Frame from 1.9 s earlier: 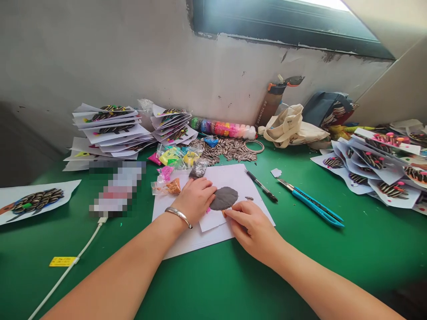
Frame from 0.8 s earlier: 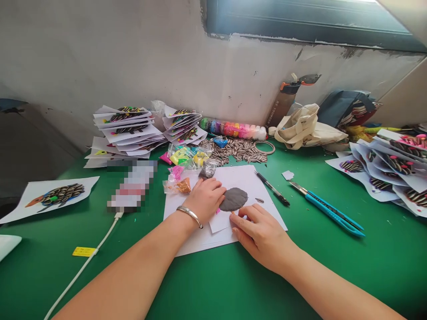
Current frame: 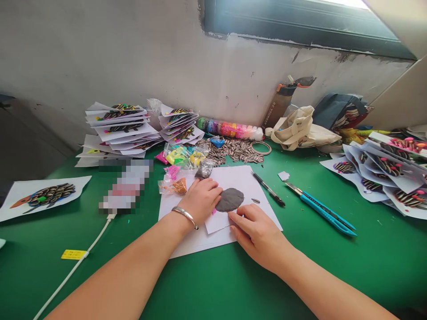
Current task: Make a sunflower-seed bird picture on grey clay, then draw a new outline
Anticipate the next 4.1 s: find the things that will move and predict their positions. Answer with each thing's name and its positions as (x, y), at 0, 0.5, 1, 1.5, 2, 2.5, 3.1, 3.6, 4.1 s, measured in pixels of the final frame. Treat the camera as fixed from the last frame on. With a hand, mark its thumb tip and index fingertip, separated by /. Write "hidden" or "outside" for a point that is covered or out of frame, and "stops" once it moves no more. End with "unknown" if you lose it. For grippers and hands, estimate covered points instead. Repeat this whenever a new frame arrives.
small bag of orange clay: (177, 186) (177, 186) (177, 186) (177, 186) hidden hidden (177, 166) (185, 170) (191, 172)
left hand: (218, 196)/(223, 193) (219, 197)/(223, 196) (219, 196)/(222, 196) (219, 195)/(225, 192) (196, 173)/(200, 172) (184, 188)/(188, 180) (178, 160)/(178, 157) (174, 165)/(178, 157) (186, 170)/(184, 161)
right hand: (237, 226)/(228, 219) (236, 227)/(226, 220) (237, 229)/(227, 222) (255, 216)/(240, 216) (257, 179)/(248, 181) (252, 182)/(245, 182) (250, 183)/(243, 183) (239, 179)/(232, 182) (212, 172)/(210, 166)

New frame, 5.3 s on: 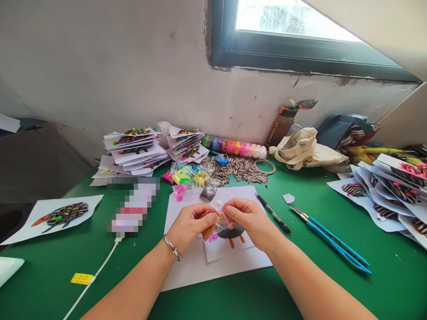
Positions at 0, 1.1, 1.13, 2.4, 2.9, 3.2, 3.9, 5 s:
small bag of orange clay: (215, 220) (214, 226) (215, 225) (217, 227) (216, 226) (214, 224) (212, 229) (216, 230)
left hand: (221, 214)/(218, 220) (219, 215)/(216, 225) (220, 216)/(216, 227) (223, 222)/(213, 235) (223, 217)/(215, 228) (221, 214)/(214, 227) (218, 209)/(211, 230) (221, 209)/(218, 232)
right hand: (225, 209)/(225, 217) (226, 218)/(218, 204) (225, 219)/(217, 204) (225, 231)/(215, 206) (223, 222)/(222, 208) (220, 219)/(219, 217) (220, 221)/(210, 222) (218, 219)/(214, 224)

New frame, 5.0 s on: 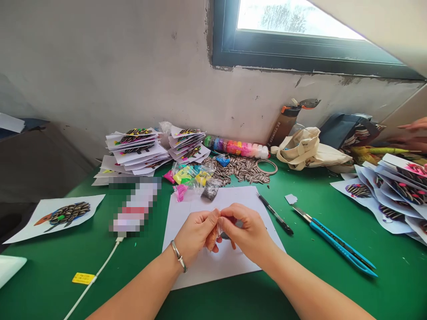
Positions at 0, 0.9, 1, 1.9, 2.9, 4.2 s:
small bag of orange clay: (218, 231) (195, 207) (195, 207) (194, 205) (188, 196) (180, 214)
left hand: (223, 209)/(220, 232) (202, 193)/(204, 210) (202, 193)/(204, 210) (202, 192)/(203, 207) (199, 194)/(197, 193) (224, 216)/(223, 219)
right hand: (219, 219)/(216, 224) (230, 204)/(232, 206) (230, 207)/(233, 205) (228, 206)/(226, 209) (230, 206)/(228, 206) (225, 225)/(218, 222)

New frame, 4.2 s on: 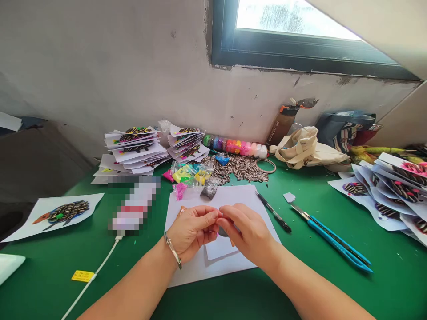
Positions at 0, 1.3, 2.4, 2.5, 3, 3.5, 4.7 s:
left hand: (224, 213)/(222, 217) (219, 209)/(218, 217) (212, 200)/(220, 209) (208, 197)/(216, 206) (207, 196)/(208, 202) (209, 199)/(209, 203) (208, 205)/(210, 209)
right hand: (224, 223)/(217, 219) (226, 217)/(214, 216) (232, 201)/(229, 208) (232, 200)/(230, 207) (229, 203)/(226, 202) (229, 204)/(231, 209) (231, 211)/(226, 212)

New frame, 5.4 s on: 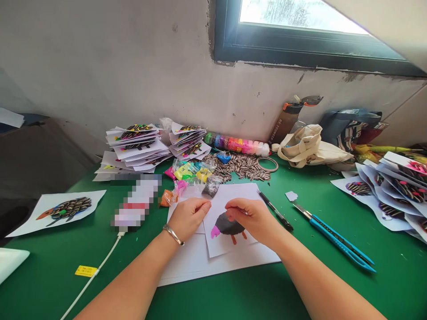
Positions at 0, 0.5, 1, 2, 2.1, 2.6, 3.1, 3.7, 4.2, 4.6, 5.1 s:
paper card with grey clay bird: (230, 226) (230, 226) (223, 233) (222, 229) (223, 229) (223, 228) (223, 228) (224, 228) (233, 227) stops
left hand: (210, 203)/(212, 206) (212, 210)/(216, 209) (214, 217)/(218, 215) (213, 214)/(218, 216) (213, 214)/(218, 216) (213, 214)/(218, 216) (213, 214)/(218, 215) (213, 214)/(218, 215) (215, 211)/(220, 213) (208, 197)/(213, 195) (199, 174)/(200, 175)
right hand: (231, 211)/(225, 215) (227, 223)/(220, 231) (220, 226)/(215, 232) (230, 235)/(213, 232) (229, 236)/(213, 233) (227, 236)/(213, 234) (228, 236)/(214, 233) (231, 231)/(217, 230) (256, 207)/(246, 197) (259, 205)/(247, 201) (259, 207)/(244, 203)

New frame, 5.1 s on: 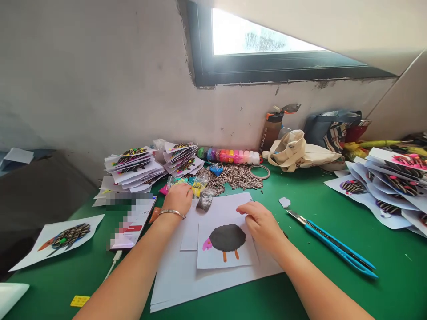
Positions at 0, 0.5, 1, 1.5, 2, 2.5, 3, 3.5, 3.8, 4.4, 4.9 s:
small bag of yellow clay: (198, 188) (196, 184) (187, 183) (199, 187) (201, 194) (201, 193) (201, 196) (204, 198) stops
small bag of green clay: hidden hidden (175, 193) (188, 216) (191, 216) (192, 221) (190, 226) (191, 228) (192, 225) stops
left hand: (192, 190)/(194, 190) (190, 188)/(191, 189) (184, 188)/(182, 187) (198, 195)/(195, 186) (204, 200)/(200, 199) (204, 198)/(200, 201) (206, 200)/(201, 203) (208, 202)/(201, 206) (206, 200)/(204, 205) (207, 201)/(205, 205) (208, 200)/(207, 202)
right hand: (251, 218)/(236, 215) (245, 216)/(235, 215) (238, 209)/(231, 208) (202, 195)/(199, 195) (205, 199)/(205, 201) (204, 199)/(206, 204) (201, 201)/(203, 202) (203, 201)/(205, 202) stops

